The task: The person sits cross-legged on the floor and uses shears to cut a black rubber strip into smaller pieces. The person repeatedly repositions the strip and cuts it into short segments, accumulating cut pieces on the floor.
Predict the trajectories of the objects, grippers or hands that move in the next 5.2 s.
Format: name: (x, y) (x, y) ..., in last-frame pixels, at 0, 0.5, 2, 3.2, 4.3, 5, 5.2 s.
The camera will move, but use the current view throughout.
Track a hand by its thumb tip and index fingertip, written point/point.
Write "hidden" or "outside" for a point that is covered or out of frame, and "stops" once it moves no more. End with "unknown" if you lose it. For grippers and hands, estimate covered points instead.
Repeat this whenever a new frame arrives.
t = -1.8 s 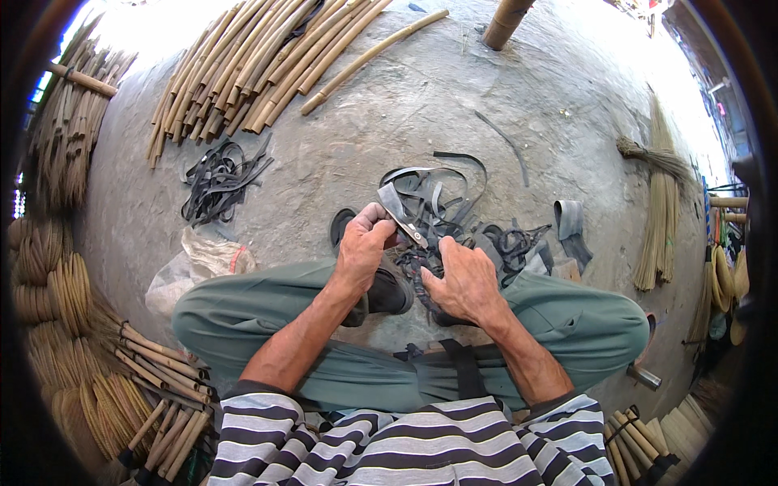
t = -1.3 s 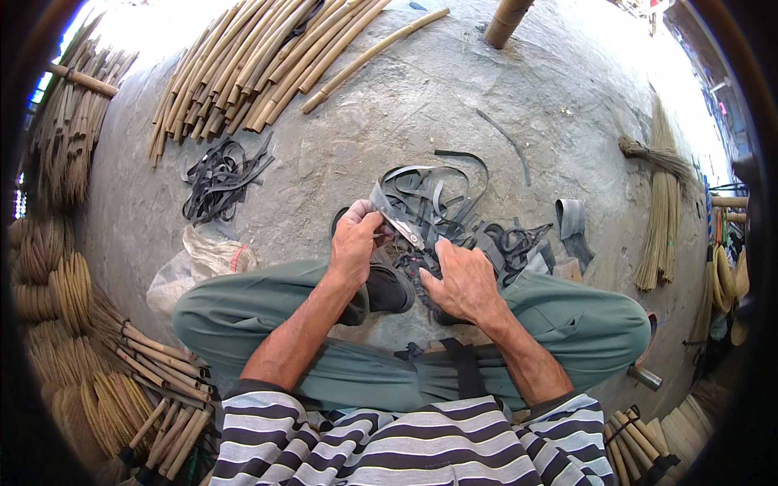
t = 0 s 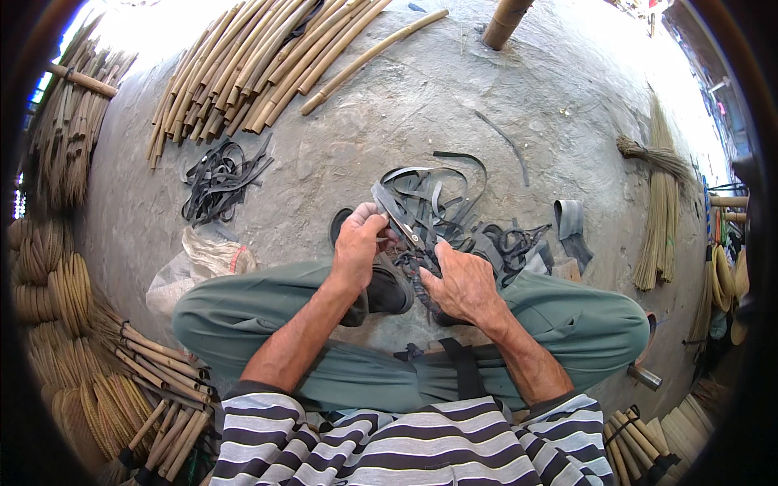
large shears with black wrapped handles: (421, 244) (420, 243) (422, 244) (723, 228) (536, 286) (658, 205) (699, 146)
narrow black rubber strip: (381, 197) (380, 197) (387, 204) (412, 228) hidden hidden hidden
wide gray-black rubber piece: (535, 264) (535, 264) (535, 264) (535, 264) (535, 264) (622, 208) (642, 176)
left hand: (385, 217)/(390, 214) (388, 219)/(394, 213) (388, 218)/(392, 217) (397, 282)/(400, 272) (418, 276)/(419, 266) (430, 249)/(435, 238) (480, 213)/(486, 198)
right hand: (421, 275)/(445, 266) (421, 275)/(446, 266) (420, 274)/(446, 266) (714, 234)/(703, 233) (525, 295)/(530, 301) (633, 220)/(636, 219) (671, 187)/(670, 174)

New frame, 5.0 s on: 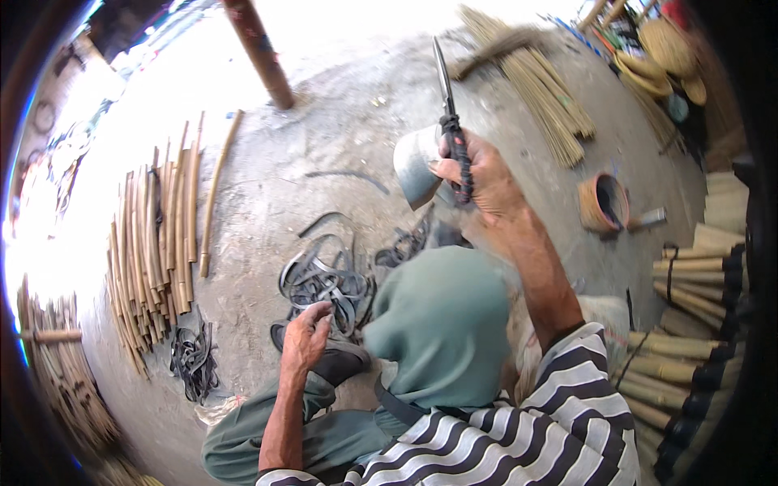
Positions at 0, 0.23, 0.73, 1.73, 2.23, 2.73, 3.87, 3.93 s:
large shears with black wrapped handles: (451, 122) (349, 63) (225, 211) (303, 286) (328, 300) (327, 304) (322, 332) (322, 331)
wide gray-black rubber piece: (418, 164) (319, 172) (290, 340) (260, 314) (319, 336) (294, 327) (239, 323) (241, 322)
left hand: (327, 319)/(327, 307) (306, 285)/(308, 267) (319, 342)/(357, 319) (265, 324)/(268, 308) (317, 333)/(327, 317) (291, 319)/(299, 309) (234, 321)/(236, 314) (238, 320)/(240, 313)
right hand: (434, 165)/(443, 157) (344, 151)/(355, 127) (257, 319)/(254, 277) (305, 326)/(314, 312) (333, 333)/(336, 313) (330, 332)/(337, 319) (339, 349)/(337, 328) (339, 349)/(338, 327)

